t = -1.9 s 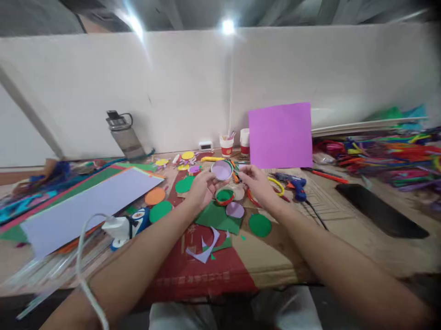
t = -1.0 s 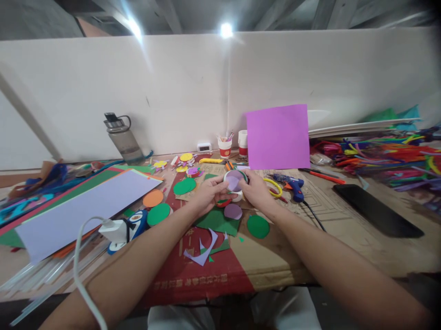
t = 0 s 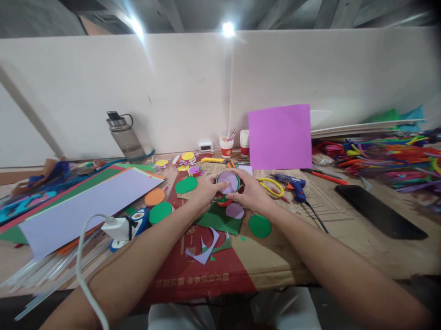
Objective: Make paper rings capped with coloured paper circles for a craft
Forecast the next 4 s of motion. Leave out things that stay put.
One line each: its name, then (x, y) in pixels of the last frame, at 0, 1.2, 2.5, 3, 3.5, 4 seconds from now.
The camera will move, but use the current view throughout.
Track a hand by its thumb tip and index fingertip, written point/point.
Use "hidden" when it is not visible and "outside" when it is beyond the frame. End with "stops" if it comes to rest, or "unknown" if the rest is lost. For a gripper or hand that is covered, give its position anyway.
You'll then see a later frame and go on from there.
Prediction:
white paper ring with green base: (229, 182) (230, 172) (232, 174) (224, 172) (231, 175) (232, 176)
lilac paper circle: (227, 182) (230, 172) (235, 176) (224, 172) hidden hidden
left hand: (233, 184)/(231, 180) (227, 172)/(228, 176) (231, 186)/(228, 182) (225, 176)/(223, 173) (230, 188)/(228, 184) (233, 189)/(230, 183)
right hand: (226, 196)/(225, 171) (230, 184)/(236, 160) (235, 181)/(233, 169) (236, 179)/(233, 173) stops

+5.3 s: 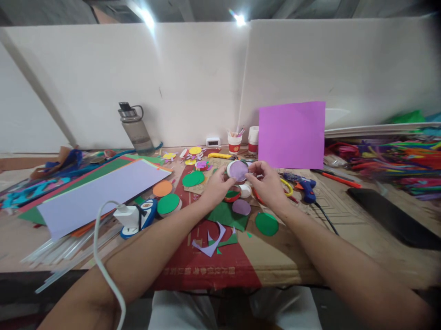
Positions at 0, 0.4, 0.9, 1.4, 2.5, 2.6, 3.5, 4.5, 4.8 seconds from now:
left hand: (240, 178)/(239, 169) (239, 181)/(239, 171) (238, 181)/(240, 172) (241, 177)/(238, 169) (242, 185)/(241, 177) (241, 185)/(240, 177) (243, 176)/(246, 158) (242, 177)/(242, 160) (239, 175)/(240, 162)
right hand: (246, 175)/(248, 171) (246, 176)/(245, 167) (246, 176)/(245, 166) (246, 176)/(245, 159) (242, 178)/(243, 169) (243, 177)/(243, 170) (241, 179)/(239, 164) (241, 180)/(239, 168) (239, 179)/(238, 168)

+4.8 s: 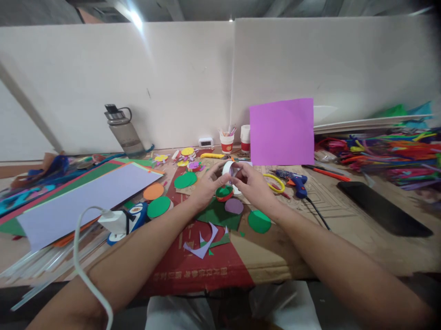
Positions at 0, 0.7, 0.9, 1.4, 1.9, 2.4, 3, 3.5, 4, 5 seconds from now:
white paper ring with green base: (228, 171) (220, 167) (221, 168) (231, 172) (230, 173) (220, 169) (210, 178) (213, 177) (217, 178) (206, 167)
lilac paper circle: hidden (220, 168) (221, 169) (228, 172) (235, 174) (230, 170) (242, 177) hidden hidden (242, 187)
red paper ring with green base: (224, 192) (224, 192) (224, 192) (224, 192) (224, 192) (224, 192) (224, 192) (224, 191) (234, 180) (226, 197)
left hand: (230, 175)/(231, 162) (216, 161)/(224, 160) (219, 163)/(224, 155) (235, 186)/(233, 160) (235, 184)/(234, 161) (222, 167)/(223, 156) (206, 172)/(208, 169) (209, 171)/(211, 170) (214, 169)/(217, 168) (203, 161)/(203, 160)
right hand: (231, 179)/(229, 168) (235, 172)/(233, 170) (235, 173)/(232, 168) (234, 177)/(230, 168) (237, 179)/(236, 171) (236, 171)/(243, 170) (248, 173)/(246, 171) (229, 186)/(231, 189) (245, 178)/(241, 178) (256, 183)/(258, 175)

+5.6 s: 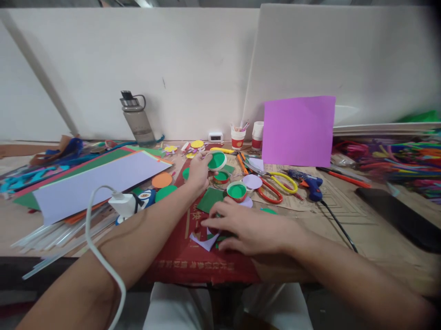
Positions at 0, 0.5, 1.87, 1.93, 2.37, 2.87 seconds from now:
left hand: (215, 153)/(213, 154) (215, 154)/(212, 154) (215, 158)/(210, 151) (215, 159)/(210, 151) (216, 161)/(211, 153) (208, 160)/(205, 152)
right hand: (218, 249)/(203, 233) (246, 325)/(232, 313) (232, 178)/(235, 172) (231, 179)/(235, 174) (230, 178)/(230, 175) (238, 177)/(235, 172)

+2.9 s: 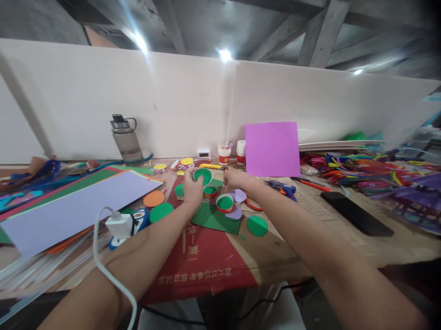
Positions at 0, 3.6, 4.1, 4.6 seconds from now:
right hand: (229, 191)/(225, 186) (219, 177)/(216, 175) (226, 191)/(226, 191) (231, 192)/(227, 192)

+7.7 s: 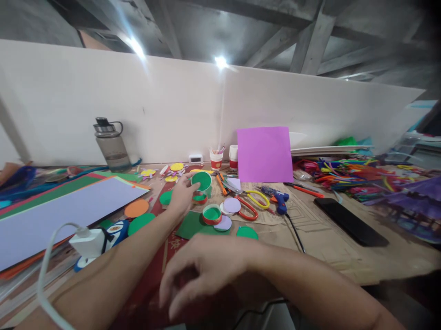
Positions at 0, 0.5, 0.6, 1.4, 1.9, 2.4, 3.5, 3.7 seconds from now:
white paper ring with green base: (201, 182) (208, 184) (210, 185) (208, 184) (207, 184) (207, 182) (203, 181) (203, 181)
left hand: (203, 182)/(197, 174) (211, 186)/(206, 177) (211, 184)/(208, 177) (203, 172)/(207, 177) (203, 172)/(215, 174) (200, 170)/(213, 175) (197, 169)/(205, 175) (196, 169)/(206, 175)
right hand: (170, 313)/(170, 308) (216, 182)/(217, 182) (215, 185)/(215, 187) (213, 181)/(213, 181) (213, 181)/(214, 178) (211, 179)/(215, 178) (209, 186)/(213, 178) (209, 187)/(212, 180)

